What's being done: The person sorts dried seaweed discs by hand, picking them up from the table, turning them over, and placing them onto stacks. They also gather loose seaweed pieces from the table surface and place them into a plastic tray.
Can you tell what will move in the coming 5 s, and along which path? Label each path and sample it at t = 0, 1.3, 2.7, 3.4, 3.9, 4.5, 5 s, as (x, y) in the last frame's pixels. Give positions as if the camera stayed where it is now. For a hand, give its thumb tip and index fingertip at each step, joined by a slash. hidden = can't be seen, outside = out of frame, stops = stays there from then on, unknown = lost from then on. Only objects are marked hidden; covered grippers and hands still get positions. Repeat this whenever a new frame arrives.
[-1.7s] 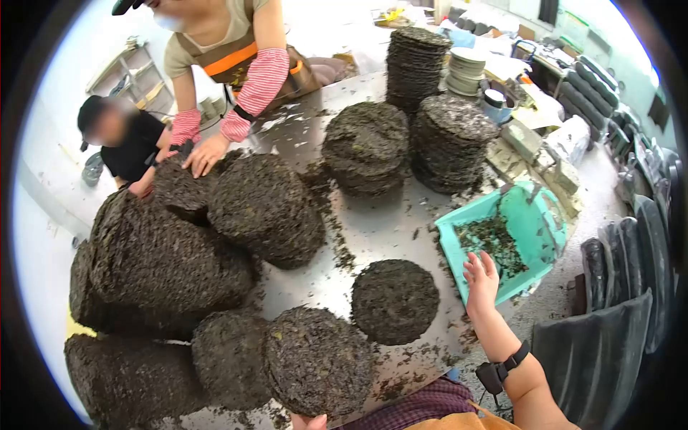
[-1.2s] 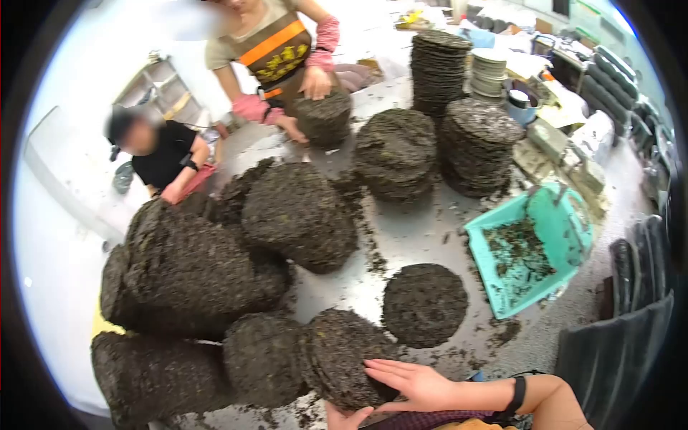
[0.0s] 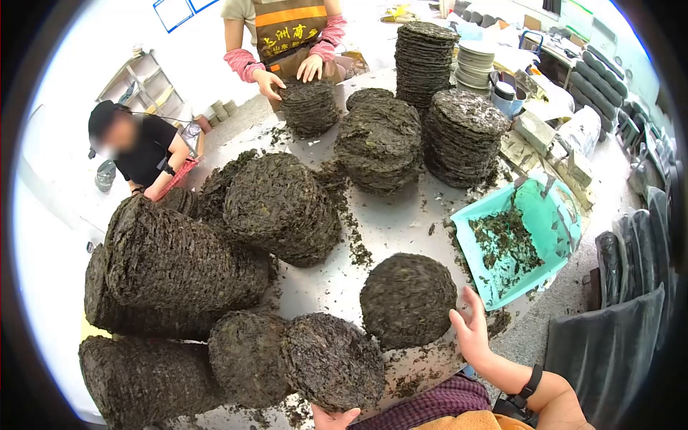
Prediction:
thin stack of seaweed discs: (333, 362) (335, 362) (394, 317) hidden hidden hidden hidden
stack of seaweed discs: (249, 358) (249, 358) (249, 358) (249, 358) (254, 353) (291, 357) hidden
left hand: (359, 405)/(327, 382) (360, 404)/(325, 381) (325, 413)/(299, 392) (300, 400)/(273, 388) (308, 397)/(272, 381) (331, 402)/(313, 378) unknown
right hand: (451, 317)/(459, 292) (454, 315)/(461, 290) (429, 339)/(443, 300) (344, 409)/(320, 383) (345, 379)/(321, 365) (457, 297)/(466, 271) unknown

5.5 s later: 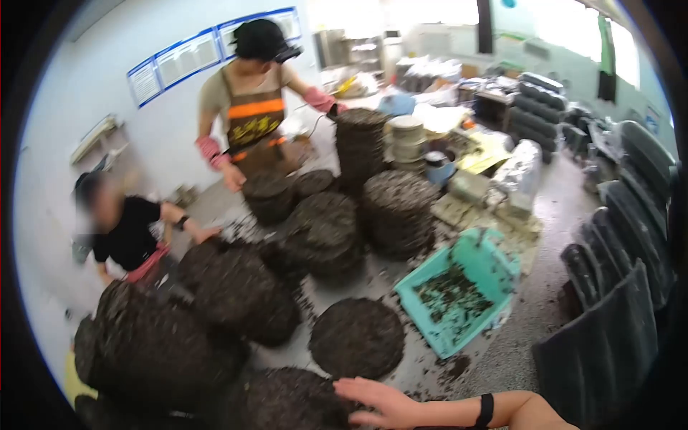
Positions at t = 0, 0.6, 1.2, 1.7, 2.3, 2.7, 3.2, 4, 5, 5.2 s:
stack of seaweed discs: hidden (284, 413) (271, 408) (272, 413) (266, 417) (287, 412) (283, 414) (283, 417) (267, 413) (268, 417)

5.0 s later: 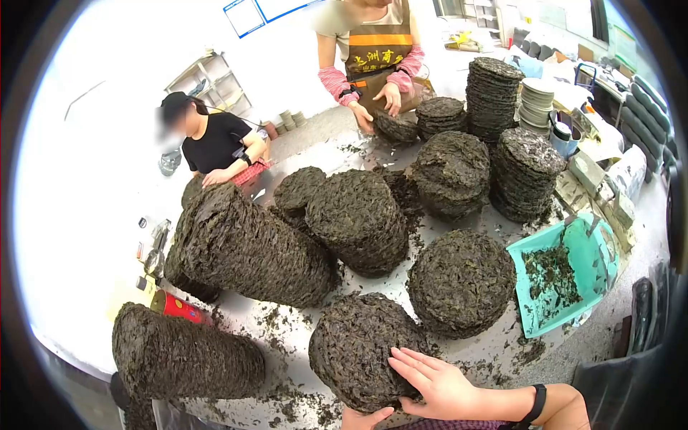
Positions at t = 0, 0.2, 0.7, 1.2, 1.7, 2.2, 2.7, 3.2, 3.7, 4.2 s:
left hand: (388, 408)/(376, 381) (377, 404)/(364, 381) (368, 402)/(357, 380) (394, 417)/(380, 392) (401, 422)/(390, 395) (398, 417)/(384, 391) (396, 405)/(380, 385) (373, 359)/(348, 340) (448, 332)/(423, 296) (457, 307)/(416, 271)
right hand: (405, 401)/(396, 359) (446, 365)/(433, 334) (496, 322)/(539, 279) (444, 355)/(445, 349) (507, 336)/(513, 328) (418, 425)/(405, 388) (437, 407)/(428, 368) (549, 299)/(566, 268) (551, 291)/(550, 274) (537, 272)/(525, 271)

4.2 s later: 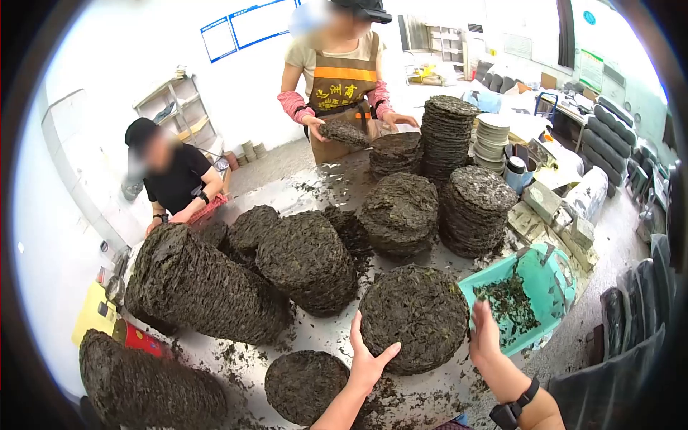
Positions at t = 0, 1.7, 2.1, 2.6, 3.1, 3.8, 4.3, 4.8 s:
stack of seaweed discs: (307, 387) (307, 387) (307, 387) (313, 385) (308, 388) (299, 394) (314, 393) (318, 403)
stack of seaweed discs: (414, 319) hidden (394, 169) stops

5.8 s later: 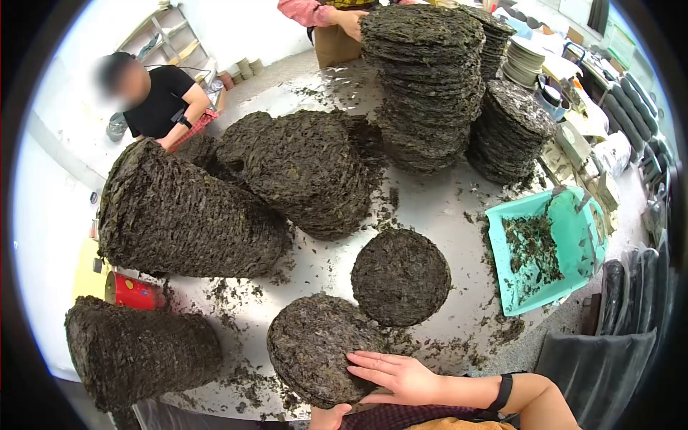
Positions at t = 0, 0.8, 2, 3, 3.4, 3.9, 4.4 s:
short stack of seaweed discs: (401, 277) (401, 277) (401, 277) (401, 277) (399, 287) (410, 303) (577, 94)
left hand: (353, 403)/(339, 376) (358, 405)/(343, 379) (350, 412)/(336, 382) (342, 393)/(328, 354) (373, 314)/(345, 298) (385, 329)/(354, 310) (370, 370)/(366, 351)
right hand: (369, 401)/(355, 367) (369, 407)/(355, 373) (377, 403)/(368, 364) (439, 309)/(447, 283) (439, 278)/(457, 258) (449, 296)/(461, 277) (605, 125)/(593, 122)

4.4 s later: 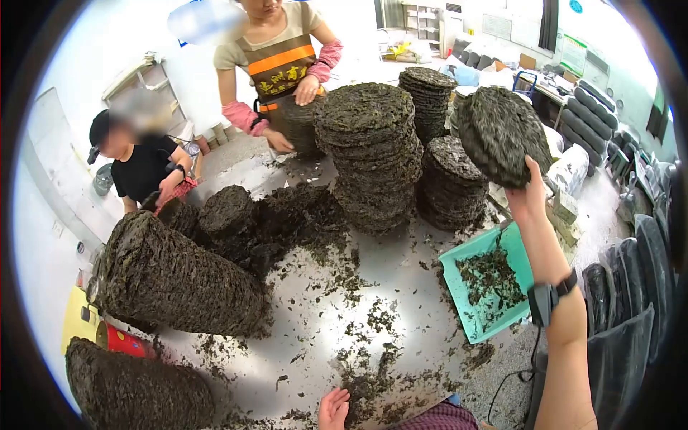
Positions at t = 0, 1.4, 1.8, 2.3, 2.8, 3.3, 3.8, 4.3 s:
short stack of seaweed discs: (504, 137) hidden hidden hidden hidden hidden hidden (364, 111)
tall stack of seaweed discs: (135, 389) (125, 395) (111, 382) (112, 374) (136, 400) (227, 411) (196, 395) (303, 387)
stack of seaweed discs: hidden (179, 402) (195, 397) (175, 364) stops
left hand: (348, 403)/(343, 388) outside (180, 426)/(184, 417) (152, 414)/(162, 403) outside/(172, 417) (237, 415)/(252, 406) (243, 428)/(219, 421) (325, 406)/(291, 387)
right hand: (532, 157)/(523, 157) (194, 377)/(153, 358) (123, 402)/(90, 367) (134, 405)/(102, 368) outside/(193, 425) outside/(288, 416) (299, 426)/(273, 396) (365, 417)/(365, 383)

